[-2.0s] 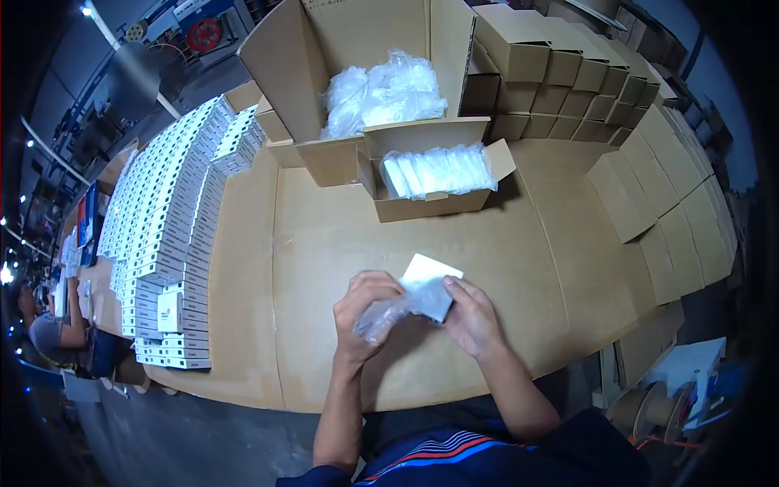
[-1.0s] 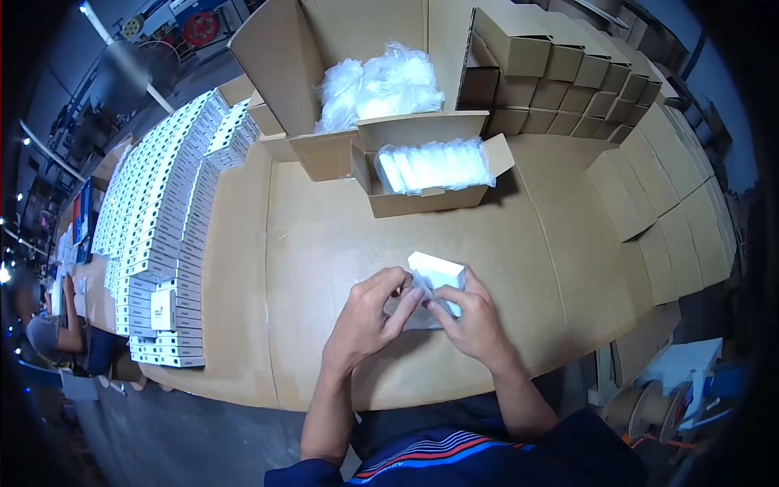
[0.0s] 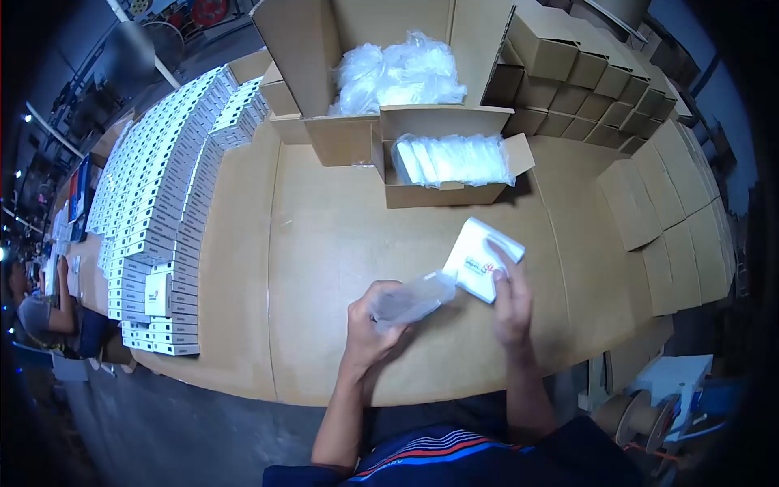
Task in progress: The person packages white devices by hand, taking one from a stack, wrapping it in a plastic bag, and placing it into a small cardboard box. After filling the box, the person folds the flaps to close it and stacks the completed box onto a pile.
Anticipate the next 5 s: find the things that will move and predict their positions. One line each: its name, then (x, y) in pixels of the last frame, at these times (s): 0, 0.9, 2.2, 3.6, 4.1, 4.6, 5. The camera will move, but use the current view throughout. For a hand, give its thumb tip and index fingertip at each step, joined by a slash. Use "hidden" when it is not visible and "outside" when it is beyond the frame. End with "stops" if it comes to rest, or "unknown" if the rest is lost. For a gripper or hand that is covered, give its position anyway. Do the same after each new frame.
white square device: (482, 258) (420, 268) (416, 292) (414, 301) (421, 261) (397, 144) (388, 153)
clear plastic bag: (411, 302) (414, 304) (409, 289) (407, 307) (413, 262) (396, 138) (388, 151)
left hand: (420, 309)/(405, 292) (419, 312)/(409, 289) (405, 288)/(400, 266) (408, 311)/(404, 279) (394, 264)/(390, 238) (380, 212)/(380, 177) (368, 213)/(376, 180)
right hand: (497, 273)/(490, 244) (433, 252)/(444, 236) (455, 264)/(441, 253) (435, 311)/(432, 286) (449, 264)/(451, 251) (401, 159)/(406, 144) (385, 179)/(386, 164)

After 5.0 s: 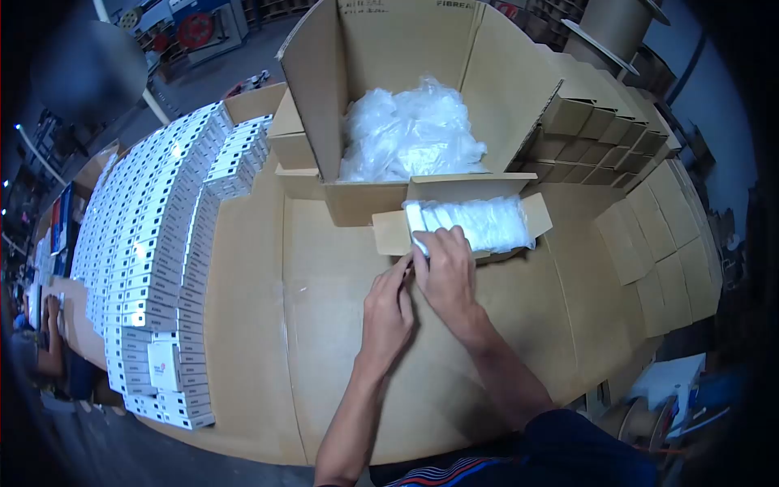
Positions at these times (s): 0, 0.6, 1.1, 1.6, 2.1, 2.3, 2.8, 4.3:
white square device: (163, 364) (163, 364) (165, 364) (163, 369) (330, 259) (436, 161) (447, 90) (419, 42)
clear plastic bag: hidden hidden hidden hidden hidden hidden (391, 111) (388, 61)
left hand: (400, 289)/(408, 255) (348, 367)/(337, 344) (189, 390)/(156, 387) (184, 392)/(160, 392) (296, 341)/(276, 325) (361, 248)/(354, 232) (379, 115)/(375, 104) (346, 44)/(345, 52)
right hand: (416, 253)/(417, 237) (426, 286)/(425, 237) (192, 384)/(172, 344) (169, 374)/(160, 349) (350, 284)/(333, 282) (452, 197)/(437, 189) (450, 109)/(447, 91) (422, 49)/(423, 56)

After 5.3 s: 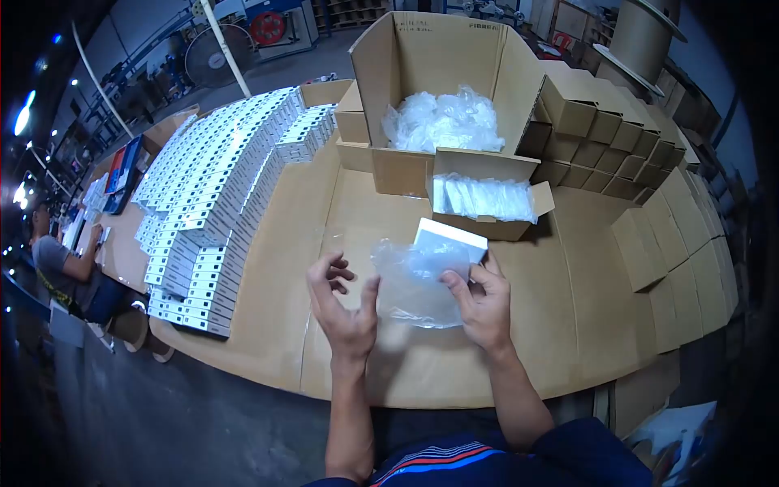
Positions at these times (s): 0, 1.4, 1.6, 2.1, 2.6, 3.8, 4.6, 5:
white square device: (449, 250) (509, 252) (486, 224) (456, 264) (424, 283) (447, 287) (435, 302) (431, 300)
clear plastic bag: (420, 284) (439, 295) (445, 307) (441, 318) (433, 323) (437, 288) (432, 297) (426, 298)
left hand: (373, 272)/(353, 263) (445, 310)/(430, 292) (449, 321)/(435, 303) (445, 322)/(433, 298) (405, 297)/(417, 289) (409, 284)/(395, 256) (405, 280)/(418, 274) (436, 308)/(408, 262)
right hand: (438, 278)/(441, 272) (514, 266)/(517, 246) (504, 241)/(530, 205) (476, 255)/(485, 233) (460, 256)/(459, 244) (455, 293)/(464, 264) (435, 314)/(431, 295) (432, 312)/(430, 289)

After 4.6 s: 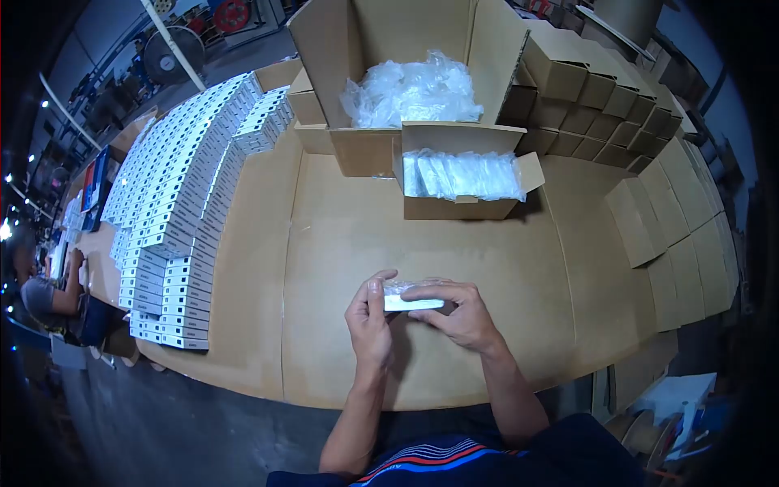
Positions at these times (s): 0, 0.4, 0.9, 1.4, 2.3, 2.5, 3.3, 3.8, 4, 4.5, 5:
white square device: (413, 300) (408, 300) (403, 288) (433, 158) (426, 177) (428, 177) hidden hidden hidden hidden hidden
clear plastic bag: (409, 295) (402, 297) (397, 290) (433, 153) (425, 173) (427, 174) hidden hidden hidden hidden hidden
small cardboard box: (463, 180) (463, 180) (463, 180) (454, 159) (456, 154) (462, 159) (490, 220) (476, 243) (474, 244) (479, 237) (488, 252)
left hand: (375, 281)/(390, 271) (412, 312)/(375, 261) (393, 291)/(397, 277) (441, 218)/(389, 155) (435, 207)/(402, 164) (437, 210)/(407, 166) (450, 267)/(400, 200) (452, 281)/(409, 204) (454, 280)/(411, 204) (459, 269)/(408, 203) (454, 263)/(423, 225)
right hand: (413, 317)/(406, 295) (410, 314)/(404, 288) (425, 306)/(416, 284) (437, 176)/(447, 152) (396, 208)/(422, 169) (436, 227)/(447, 182) (496, 267)/(517, 213) (479, 272)/(515, 232) (479, 283)/(511, 231) (464, 269)/(509, 228) (468, 269)/(508, 245)

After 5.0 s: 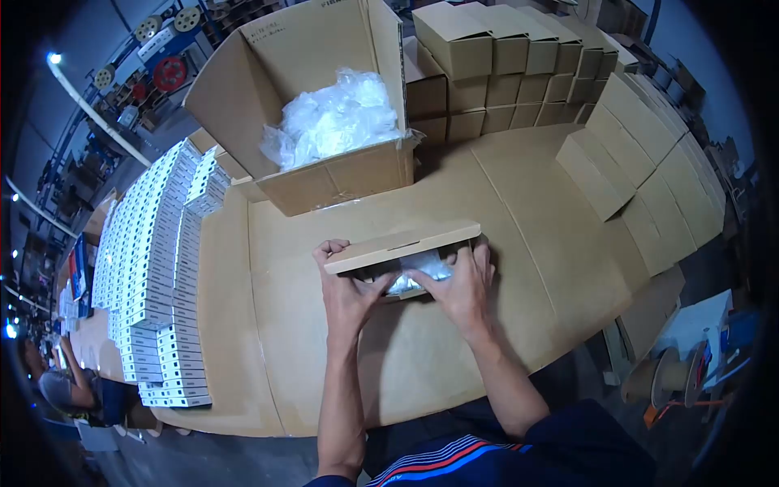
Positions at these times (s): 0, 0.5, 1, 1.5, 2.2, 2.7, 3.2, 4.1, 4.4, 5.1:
small cardboard box: (407, 264) (406, 264) (405, 262) (407, 261) (403, 256) (401, 259) (401, 259) (398, 257) (402, 258) (638, 261)
left hand: (396, 276)/(355, 249) (397, 273)/(350, 248) (364, 296)/(362, 288) (382, 306)/(388, 287) (386, 298)/(389, 285) (403, 304)/(401, 293) (397, 293)/(395, 294) (402, 286)/(374, 271) (384, 288)/(327, 256) (621, 245)/(641, 235)
right hand: (412, 278)/(448, 244) (420, 302)/(424, 286) (429, 303)/(435, 295) (469, 275)/(471, 267) (435, 281)/(429, 275) (423, 291)/(423, 285) (426, 287)/(432, 288) (420, 283)/(439, 244) (439, 285)/(453, 212) (642, 307)/(661, 295)

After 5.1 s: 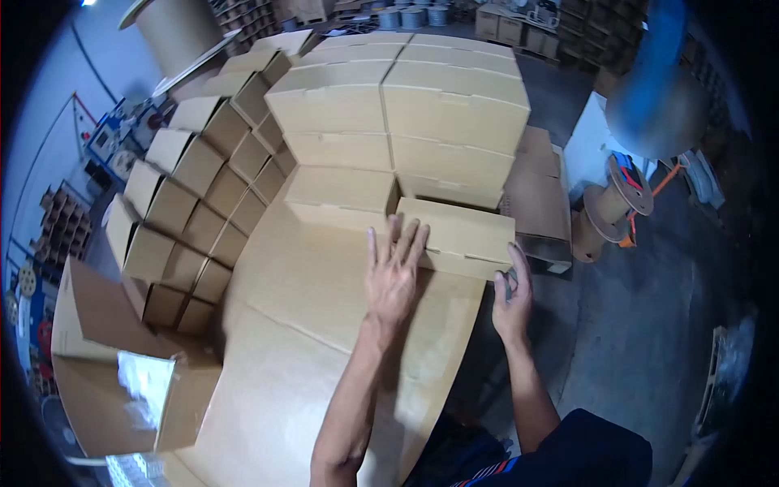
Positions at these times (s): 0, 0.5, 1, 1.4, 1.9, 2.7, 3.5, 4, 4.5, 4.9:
small cardboard box: (454, 237) (448, 214) stops
small cardboard box: (136, 239) (136, 239) (136, 239) (129, 234) (130, 229) (286, 467) (287, 474) (239, 428) (210, 414) (214, 404)
left hand: (412, 258)/(425, 226) (403, 230)/(393, 193) (292, 221)/(275, 207) (123, 200)/(100, 223) (140, 204)/(114, 225) outside outside (215, 475)/(218, 458) (187, 458)/(178, 455) (224, 435)/(208, 428)
right hand: (497, 276)/(509, 245) (497, 249)/(503, 222) (367, 261)/(365, 235) (144, 241)/(121, 209) (156, 239)/(126, 214) (318, 471)/(257, 412) (313, 486)/(277, 459) (246, 423)/(223, 396) (208, 394)/(199, 369) (209, 377)/(209, 365)

